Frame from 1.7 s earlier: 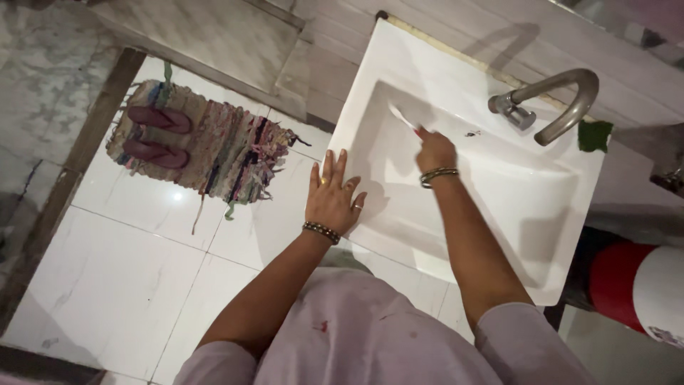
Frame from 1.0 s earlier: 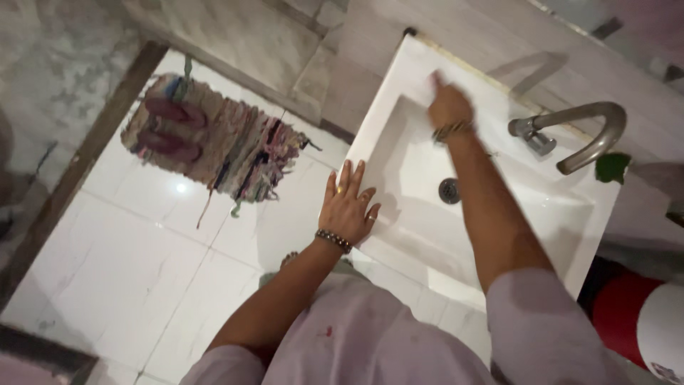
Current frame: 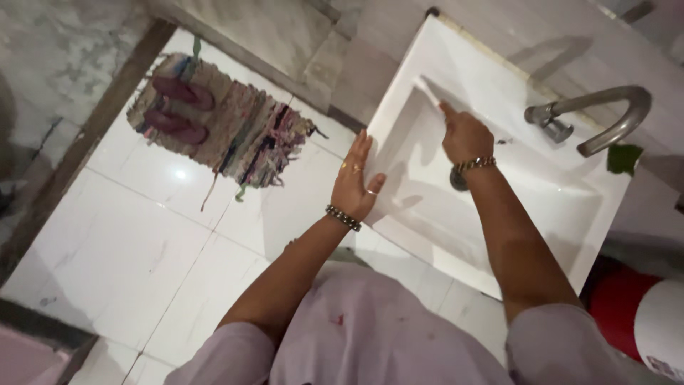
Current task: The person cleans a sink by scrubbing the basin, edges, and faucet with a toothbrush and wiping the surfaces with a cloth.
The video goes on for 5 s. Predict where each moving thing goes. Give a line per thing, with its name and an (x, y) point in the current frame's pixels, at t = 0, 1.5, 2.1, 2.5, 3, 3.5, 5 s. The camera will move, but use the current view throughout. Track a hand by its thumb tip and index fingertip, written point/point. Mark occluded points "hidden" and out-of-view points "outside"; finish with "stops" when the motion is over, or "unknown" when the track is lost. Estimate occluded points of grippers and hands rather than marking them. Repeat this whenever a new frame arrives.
red and white toothbrush: (436, 101) (409, 141) (474, 95) (502, 119) (451, 109) (445, 107) (428, 146)
left hand: (384, 174)/(366, 136) (392, 162)/(378, 136) (413, 201)/(404, 168) (411, 198)/(402, 168) (410, 196)/(399, 171) (409, 196)/(397, 177) (409, 196)/(398, 179)
right hand: (450, 121)/(440, 105) (416, 148)/(413, 142) (475, 116)/(477, 109) (495, 141)/(501, 122) (456, 137)/(458, 110) (453, 127)/(453, 116) (430, 164)/(427, 167)

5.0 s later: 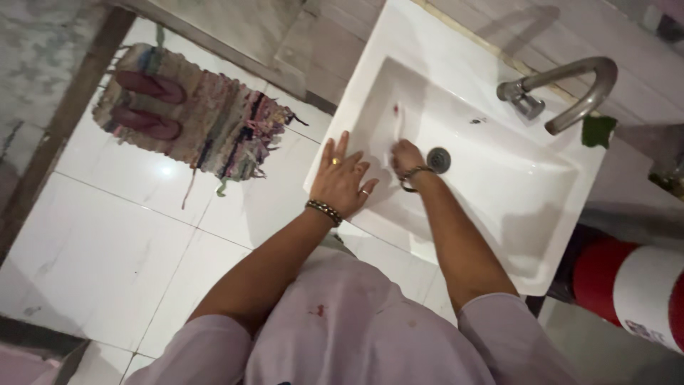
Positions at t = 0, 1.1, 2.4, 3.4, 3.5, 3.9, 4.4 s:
red and white toothbrush: (399, 130) (414, 111) (8, 230) (407, 195) (433, 196) (427, 133) (446, 128)
left hand: (374, 181)/(363, 165) (366, 137)/(351, 111) outside (345, 183)/(352, 172) (365, 200)/(371, 184) (381, 223)/(386, 203) (381, 223)/(384, 202)
right hand: (401, 148)/(399, 152) (415, 130)/(414, 126) (42, 224)/(49, 220) (398, 220)/(406, 202) (421, 215)/(430, 197) (421, 159)/(424, 138) (438, 150)/(444, 125)

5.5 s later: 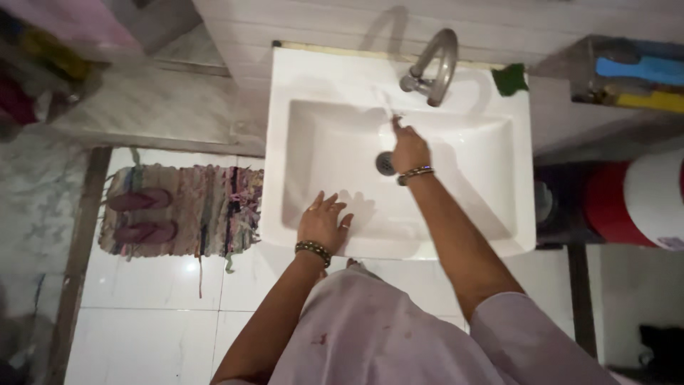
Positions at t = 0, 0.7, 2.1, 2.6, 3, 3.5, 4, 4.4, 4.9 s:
red and white toothbrush: (393, 117) (449, 88) (530, 248) (440, 236) (438, 240) (424, 229) (398, 224) (466, 202) (400, 140)
left hand: (350, 217)/(344, 206) (383, 217)/(373, 205) (395, 199)/(387, 200) (411, 227)/(405, 209) (407, 224)/(404, 209) (404, 226)/(406, 206) (381, 218)/(377, 202) (380, 214)/(373, 207) (375, 216)/(367, 210)
right hand: (409, 144)/(401, 118) (466, 112)/(454, 85) (536, 272)/(528, 251) (464, 266)/(454, 243) (462, 264)/(451, 240) (447, 251)/(430, 229) (421, 231)/(406, 223) (476, 210)/(461, 205) (403, 145)/(406, 149)

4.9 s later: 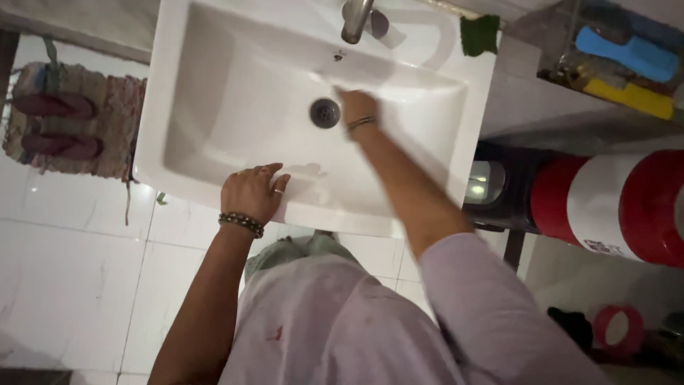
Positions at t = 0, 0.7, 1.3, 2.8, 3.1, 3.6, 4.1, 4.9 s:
red and white toothbrush: (335, 88) (269, 91) (461, 92) (372, 71) (302, 61) (319, 56) (354, 64) (289, 53)
left hand: (285, 175)/(279, 167) (271, 176)/(266, 154) (259, 179)/(257, 157) (273, 183)/(273, 162) (282, 161)/(284, 149) (276, 162)/(270, 153) (272, 161)/(270, 153) (265, 164)/(267, 164)
right hand: (337, 95)/(342, 100) (292, 119)/(286, 95) (447, 114)/(456, 99) (359, 99)/(367, 66) (321, 99)/(318, 63) (330, 90)/(334, 59) (341, 96)/(347, 68) (305, 84)/(293, 57)

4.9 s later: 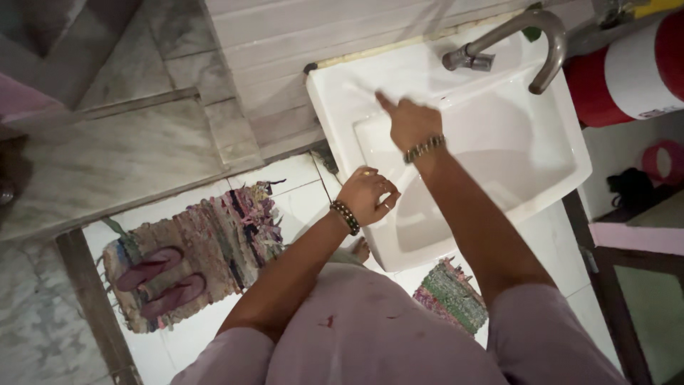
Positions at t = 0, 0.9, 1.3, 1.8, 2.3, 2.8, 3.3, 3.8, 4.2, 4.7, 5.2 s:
red and white toothbrush: (375, 95) (415, 204) (409, 199) (435, 290) (445, 280) (422, 267) (447, 253) (502, 249) (552, 226) (558, 157) (558, 98)
left hand: (394, 196)/(393, 196) (356, 172)/(356, 159) (369, 182)/(370, 170) (387, 233)/(391, 228) (372, 281)/(361, 273) (385, 277)/(384, 242) (402, 271)/(399, 237) (436, 273)/(438, 239) (462, 260)/(467, 227) (522, 238)/(526, 203) (534, 228)/(535, 195)
right hand: (399, 115)/(377, 96) (441, 202)/(415, 194) (438, 208)/(418, 198) (447, 311)/(433, 285) (446, 312)/(443, 281) (437, 297)/(435, 270) (464, 280)/(458, 250) (500, 274)/(499, 251) (543, 252)/(547, 230) (569, 178)/(564, 160) (575, 123)/(563, 103)

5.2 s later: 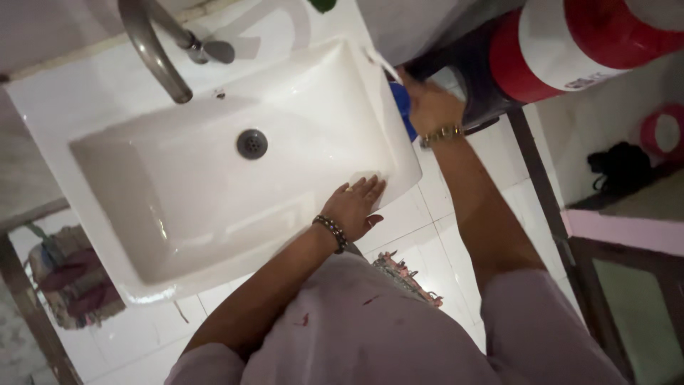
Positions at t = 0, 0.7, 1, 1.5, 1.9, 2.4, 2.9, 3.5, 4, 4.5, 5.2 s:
red and white toothbrush: (391, 71) (283, 45) (294, 21) (322, 35) (332, 27) (291, 55) (356, 47) (413, 59) (404, 187) (370, 200) (369, 186)
left hand: (379, 219)/(381, 182) (316, 201)/(302, 171) (271, 164)/(251, 131) (258, 93)/(234, 50) (245, 54)/(245, 56) (241, 50)/(209, 32) (251, 88)/(219, 68) (316, 219)/(309, 194) (320, 229)/(312, 201) (297, 229)/(297, 206) (226, 247)/(218, 222)
right hand: (415, 97)/(400, 75) (309, 74)/(283, 42) (314, 49)/(292, 17) (342, 61)/(321, 30) (349, 62)/(332, 30) (323, 75)/(300, 46) (357, 78)/(346, 48) (425, 73)/(415, 61) (416, 203)/(406, 188) (394, 214)/(383, 204) (377, 206)/(377, 205)

